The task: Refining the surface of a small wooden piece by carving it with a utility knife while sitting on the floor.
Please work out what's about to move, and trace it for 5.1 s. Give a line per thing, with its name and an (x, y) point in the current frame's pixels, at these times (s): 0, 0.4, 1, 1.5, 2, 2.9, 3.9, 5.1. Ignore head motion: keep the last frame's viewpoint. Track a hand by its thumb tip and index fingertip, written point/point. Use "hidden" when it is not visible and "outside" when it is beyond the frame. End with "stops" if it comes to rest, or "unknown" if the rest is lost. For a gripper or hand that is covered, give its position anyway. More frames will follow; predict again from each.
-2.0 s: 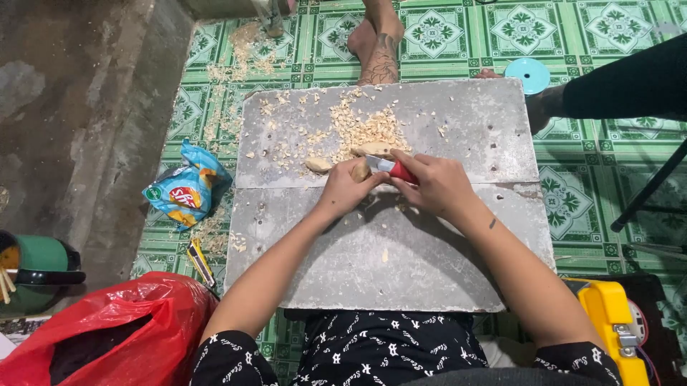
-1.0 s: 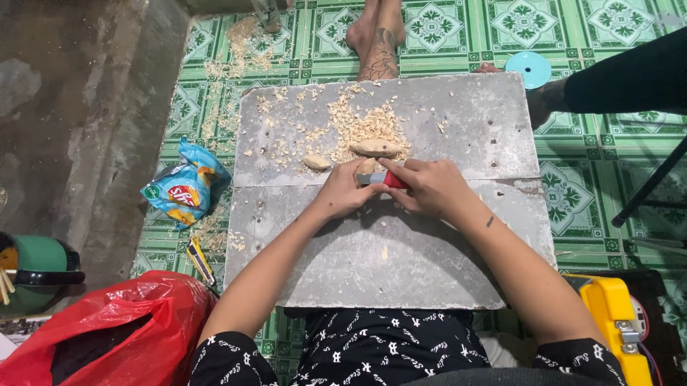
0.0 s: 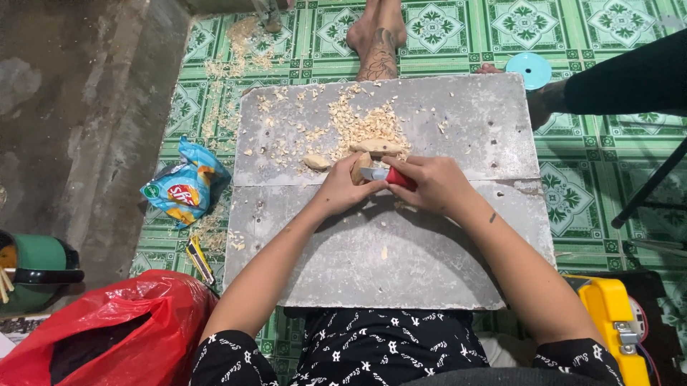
red utility knife: (395, 177) (393, 182) (390, 176) (395, 168) (393, 181) (398, 163) (637, 105) (669, 114)
small carved wooden piece: (362, 167) (367, 172) (362, 166) (356, 163) (366, 170) (364, 168) (374, 175) (375, 187)
left hand: (391, 184)/(369, 179) (396, 193)/(373, 185) (387, 182)/(362, 181) (398, 176)/(366, 173) (393, 190)/(373, 181) (388, 172)/(365, 181) (387, 180)/(381, 184) (386, 193)/(376, 195)
right hand: (391, 187)/(385, 162) (389, 193)/(383, 168) (390, 188)/(384, 162) (390, 179)/(386, 153) (389, 192)/(382, 166) (394, 174)/(391, 148) (685, 89)/(684, 84) outside

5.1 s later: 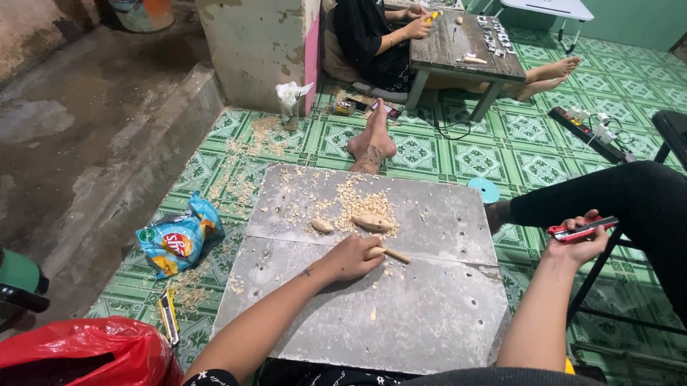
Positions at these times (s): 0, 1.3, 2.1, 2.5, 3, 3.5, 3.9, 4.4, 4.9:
red utility knife: (580, 229) (417, 219) (388, 248) (387, 251) (387, 247) (386, 243) (387, 237) (386, 248) (389, 236)
small carved wooden piece: (374, 252) (361, 235) (367, 236) (367, 238) (365, 238) (362, 233) stops
left hand: (382, 259)/(373, 260) (380, 246)/(372, 238) (390, 255)/(372, 253) (390, 255)/(372, 251) (385, 252)/(365, 252) (385, 246)/(364, 248) (380, 240)/(360, 247) (388, 254)/(367, 250) (380, 236)/(358, 249)
right hand: (600, 224)/(599, 218) (406, 223)/(405, 216) (385, 256)/(381, 238) (385, 259)/(381, 242) (384, 256)/(382, 239) (383, 254)/(381, 233) (384, 246)/(385, 227) (381, 256)/(381, 237) (385, 242)/(386, 226)

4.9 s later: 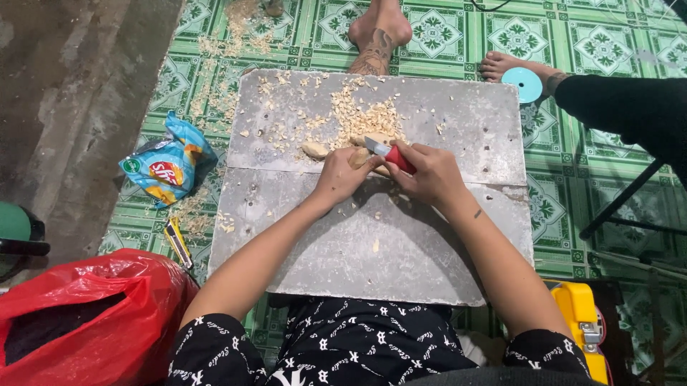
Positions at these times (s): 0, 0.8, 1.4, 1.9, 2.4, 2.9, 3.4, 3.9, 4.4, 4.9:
red utility knife: (395, 157) (390, 169) (394, 159) (409, 148) (402, 156) (396, 168) (396, 170) (394, 174) (394, 167) (395, 163)
small carved wooden piece: (359, 158) (364, 160) (358, 156) (367, 172) (366, 166) (362, 168) (362, 169) (364, 166) (361, 159) (356, 157)
left hand: (383, 158)/(358, 174) (390, 175)/(362, 176) (384, 162)/(356, 167) (369, 185)/(364, 176) (389, 175)/(380, 158) (388, 181)/(379, 165) (389, 178)/(368, 181) (390, 184)/(367, 179) (391, 173)/(364, 174) (394, 166)/(366, 166)
right hand: (389, 164)/(391, 144) (386, 179)/(384, 158) (388, 168)/(389, 148) (400, 153)/(404, 136) (395, 162)/(396, 143) (388, 177)/(387, 158) (389, 180)/(388, 160) (388, 183)/(386, 164) (389, 178)/(389, 158) (389, 174)/(391, 153)

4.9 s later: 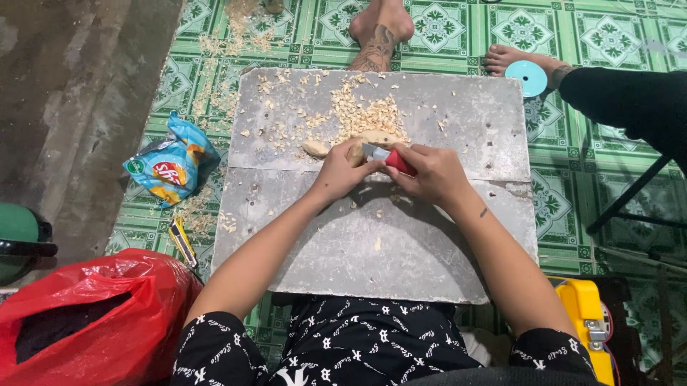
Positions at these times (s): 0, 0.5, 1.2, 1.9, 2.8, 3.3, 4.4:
left hand: (393, 163)/(366, 163) (390, 175)/(362, 171) (386, 166)/(368, 160) (389, 185)/(376, 171) (384, 160)/(364, 163) (394, 177)/(375, 170) (392, 175)/(371, 165)
right hand: (389, 170)/(391, 149) (386, 178)/(386, 157) (387, 166)/(390, 144) (385, 181)/(383, 160) (390, 167)/(390, 146) (388, 180)/(384, 158) (390, 176)/(388, 156)

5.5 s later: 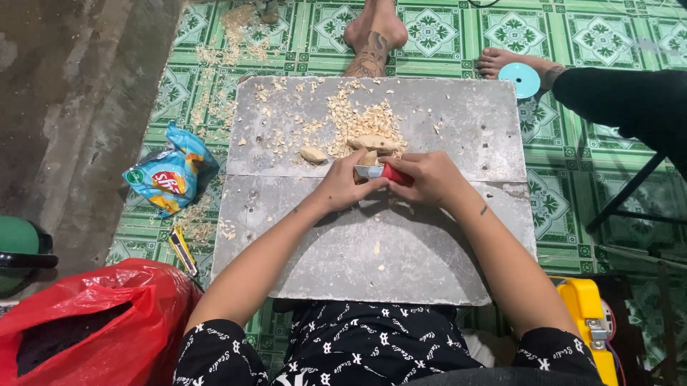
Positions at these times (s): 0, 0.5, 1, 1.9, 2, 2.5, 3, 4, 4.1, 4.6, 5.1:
red utility knife: (391, 173) (391, 166) (393, 158) (405, 153) (403, 155) (403, 159) (446, 172) stops
left hand: (396, 185)/(370, 178) (393, 174)/(367, 173) (380, 164)/(360, 177) (377, 165)/(379, 158) (381, 167)/(380, 159) (383, 168)/(376, 154) (386, 164)/(381, 156) (364, 144)/(374, 146) (364, 145)/(375, 147) (359, 141)/(373, 144) (356, 141)/(368, 151)
right hand: (386, 183)/(382, 163) (387, 176)/(387, 154) (388, 168)/(390, 146) (398, 161)/(397, 135) (397, 165)/(396, 141) (400, 171)/(394, 139) (371, 198)/(373, 142) (376, 194)/(370, 149) stops

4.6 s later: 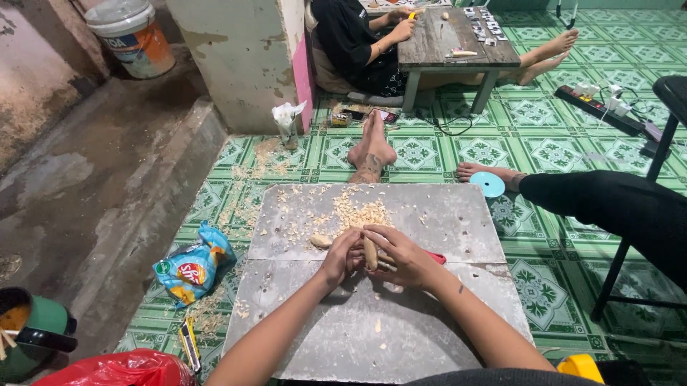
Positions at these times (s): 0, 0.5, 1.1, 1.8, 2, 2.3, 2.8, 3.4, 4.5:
red utility knife: (433, 256) (433, 256) (433, 256) (433, 256) (433, 256) (400, 243) (394, 243) (391, 232) (389, 263)
small carved wooden piece: (370, 253) (370, 253) (376, 251) (376, 249) (373, 251) (370, 249) (370, 248) (363, 236) (361, 250)
left hand: (358, 231)/(370, 233) (355, 229)/(365, 238) (349, 238)/(367, 237) (367, 245)/(372, 228) (376, 251)/(374, 228) (376, 248)/(374, 226) (376, 248)/(375, 226) (363, 242)/(368, 224) (386, 265)/(371, 260)
right hand: (371, 273)/(363, 232) (375, 273)/(364, 233) (375, 273)/(364, 244) (373, 272)/(364, 238) (374, 275)/(358, 245) (387, 247)/(380, 219) (390, 250)/(386, 233) (388, 241)/(385, 223) (386, 267)/(375, 248)

